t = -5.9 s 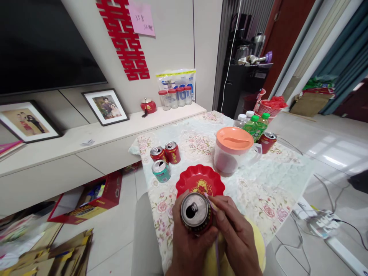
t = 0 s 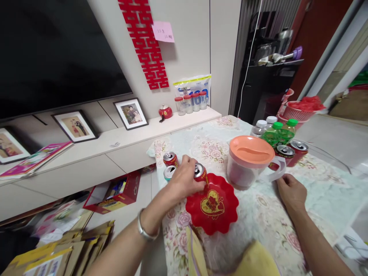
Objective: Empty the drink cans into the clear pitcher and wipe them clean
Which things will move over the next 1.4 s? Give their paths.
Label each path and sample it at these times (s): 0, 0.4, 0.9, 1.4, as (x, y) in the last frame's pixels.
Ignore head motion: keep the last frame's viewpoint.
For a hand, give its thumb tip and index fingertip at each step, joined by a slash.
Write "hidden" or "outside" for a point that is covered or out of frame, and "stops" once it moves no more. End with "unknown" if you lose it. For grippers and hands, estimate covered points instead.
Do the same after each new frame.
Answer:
red drink can: (199, 174) (206, 187) stops
left hand: (201, 181)/(198, 168) (213, 192)/(207, 181) (215, 192)/(205, 176) (215, 192)/(205, 176)

